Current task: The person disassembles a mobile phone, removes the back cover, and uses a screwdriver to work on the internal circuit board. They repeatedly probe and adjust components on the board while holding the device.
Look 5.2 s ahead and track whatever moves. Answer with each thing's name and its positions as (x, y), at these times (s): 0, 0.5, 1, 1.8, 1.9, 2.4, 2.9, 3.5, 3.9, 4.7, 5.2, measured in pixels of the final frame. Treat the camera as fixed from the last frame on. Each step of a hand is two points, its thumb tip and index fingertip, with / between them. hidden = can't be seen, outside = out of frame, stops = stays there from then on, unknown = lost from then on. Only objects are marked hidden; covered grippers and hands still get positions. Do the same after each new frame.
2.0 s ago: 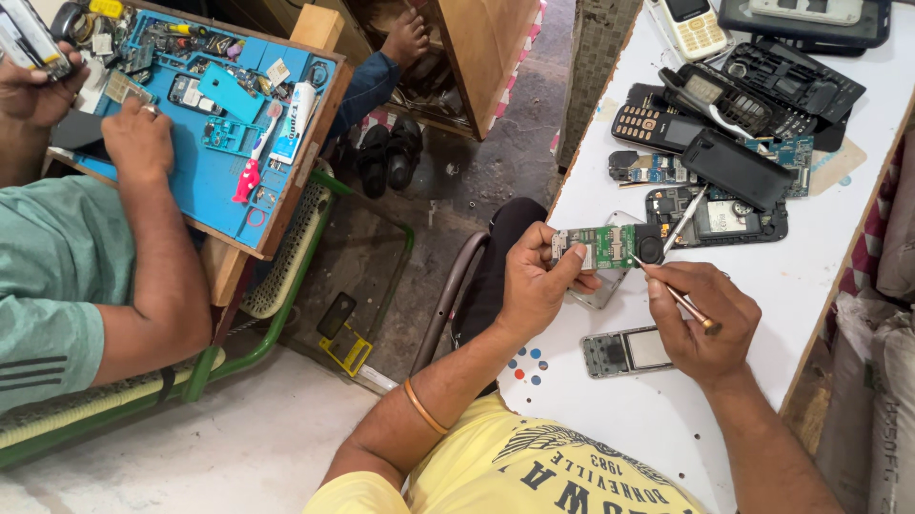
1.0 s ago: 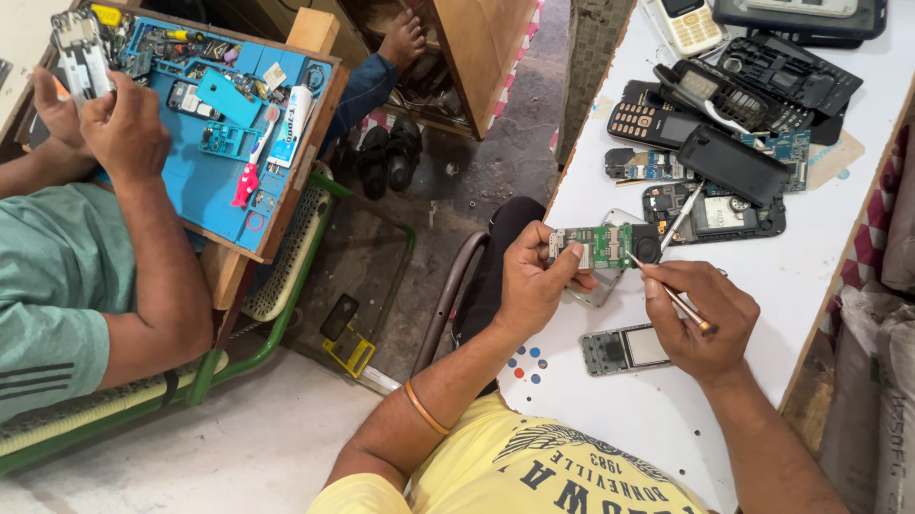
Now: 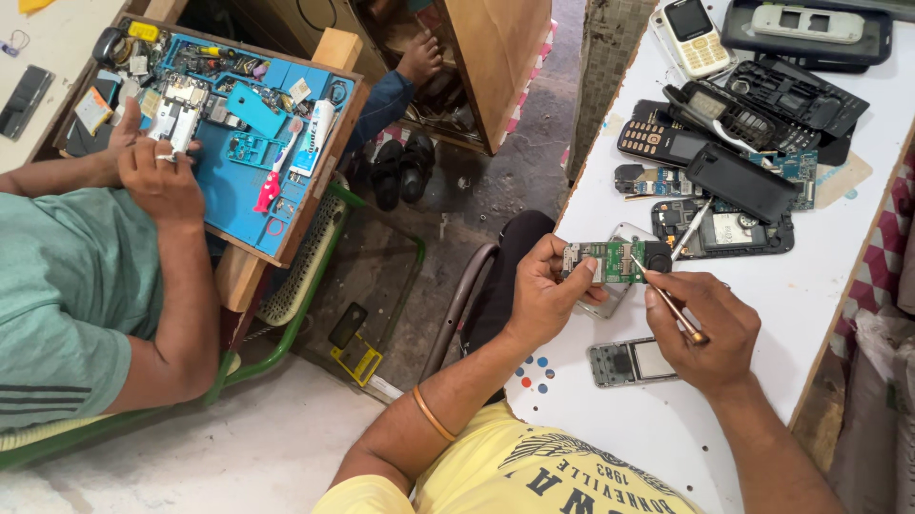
small copper-handled screwdriver: (669, 303) (662, 300) (659, 308) (659, 308) (659, 311) (655, 312) (655, 319) (647, 322) (653, 318) stops
right hand: (654, 291)/(654, 273) (646, 290)/(646, 270) (644, 299)/(642, 281) (642, 299)/(640, 281) (641, 300)/(639, 284) (639, 304)/(637, 287) (638, 311)/(635, 293) stops

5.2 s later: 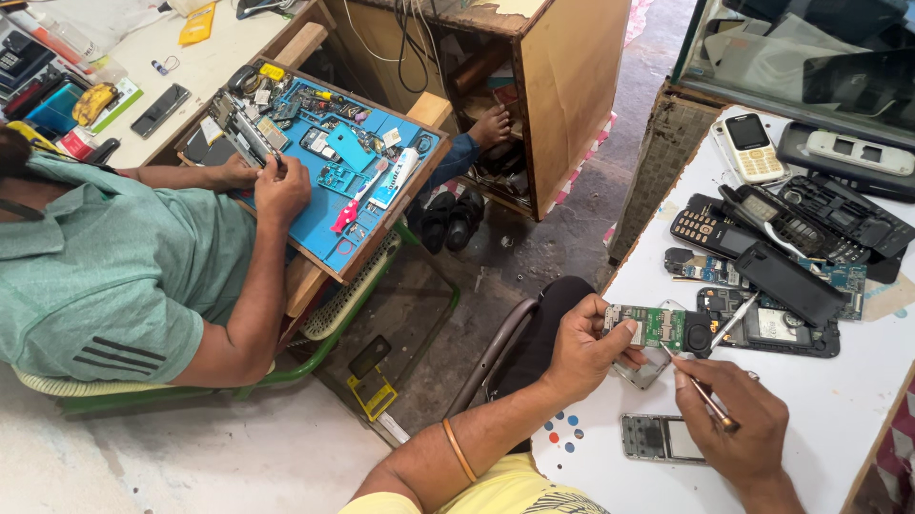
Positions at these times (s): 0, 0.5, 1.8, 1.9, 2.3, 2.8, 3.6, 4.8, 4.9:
green phone circuit board with black speaker: (656, 327) (657, 327) (657, 327) (654, 323) (654, 332) (671, 346) stops
small copper-handled screwdriver: (698, 387) (693, 389) (692, 394) (696, 393) (739, 375) (745, 392) stops
left hand: (630, 323)/(626, 319) (630, 323)/(626, 319) (629, 321)/(626, 317) (624, 318)/(621, 316) (620, 324)/(618, 324) (634, 335)/(636, 331) (628, 326)/(638, 327) (629, 325)/(645, 315) (629, 325)/(645, 316)
right hand: (681, 378)/(680, 360) (678, 380)/(678, 360) (676, 384)/(675, 366) (680, 382)/(678, 362) (710, 361)/(719, 340) (721, 361)/(709, 359) (723, 362)/(698, 362) stops

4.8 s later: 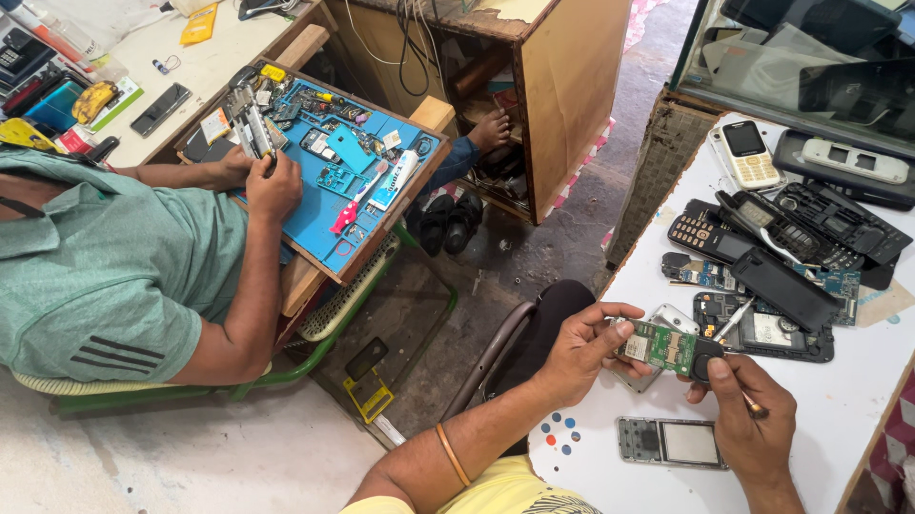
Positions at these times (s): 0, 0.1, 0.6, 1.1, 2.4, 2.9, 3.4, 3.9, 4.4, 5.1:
green phone circuit board with black speaker: (666, 348) (666, 348) (665, 346) (652, 325) (654, 333) (653, 337) (653, 351) (651, 344) (650, 337) (647, 334)
small copper-handled screwdriver: (745, 395) (745, 395) (748, 395) (762, 382) (704, 386) (702, 390) (709, 383) (710, 384) (710, 380) (702, 380)
left hand: (626, 326)/(642, 316) (627, 326)/(642, 318) (626, 326)/(641, 317) (627, 327)/(623, 308) (632, 337)/(634, 315) (633, 342)/(635, 320) (639, 348)/(645, 328) (634, 342)/(640, 323) stops
right hand: (716, 363)/(693, 363) (716, 363)/(693, 363) (724, 361)/(695, 364) (745, 358)/(730, 345) (687, 373)/(690, 348) (686, 374)/(689, 351) (691, 370)/(694, 347) (690, 368)/(699, 349) (693, 368)/(702, 348) (686, 370)/(690, 348)

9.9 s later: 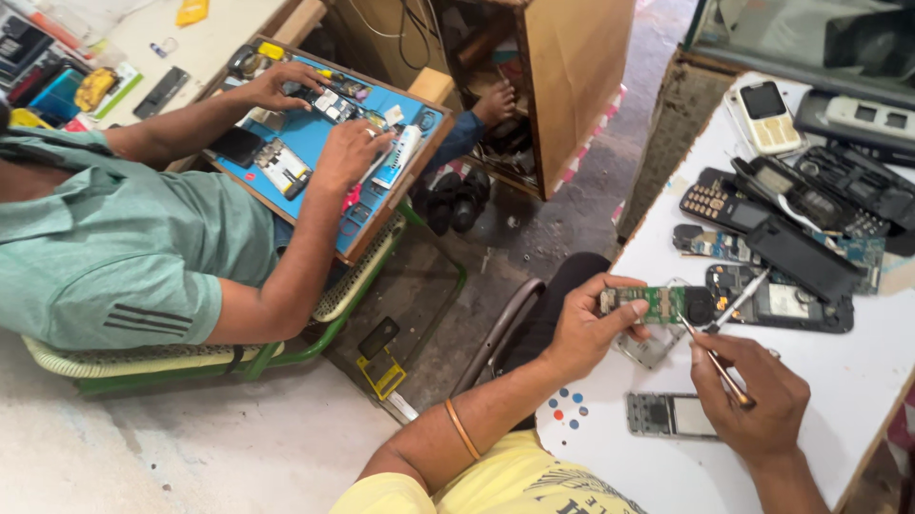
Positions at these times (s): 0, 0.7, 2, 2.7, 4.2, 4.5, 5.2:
green phone circuit board with black speaker: (658, 304) (663, 321) (689, 345) (656, 299) stops
small copper-handled screwdriver: (716, 363) (723, 357) (737, 360) (702, 358) (715, 349) stops
left hand: (640, 306)/(643, 293) (649, 319)/(650, 307) (666, 354)/(676, 332) (644, 313)/(647, 292) stops

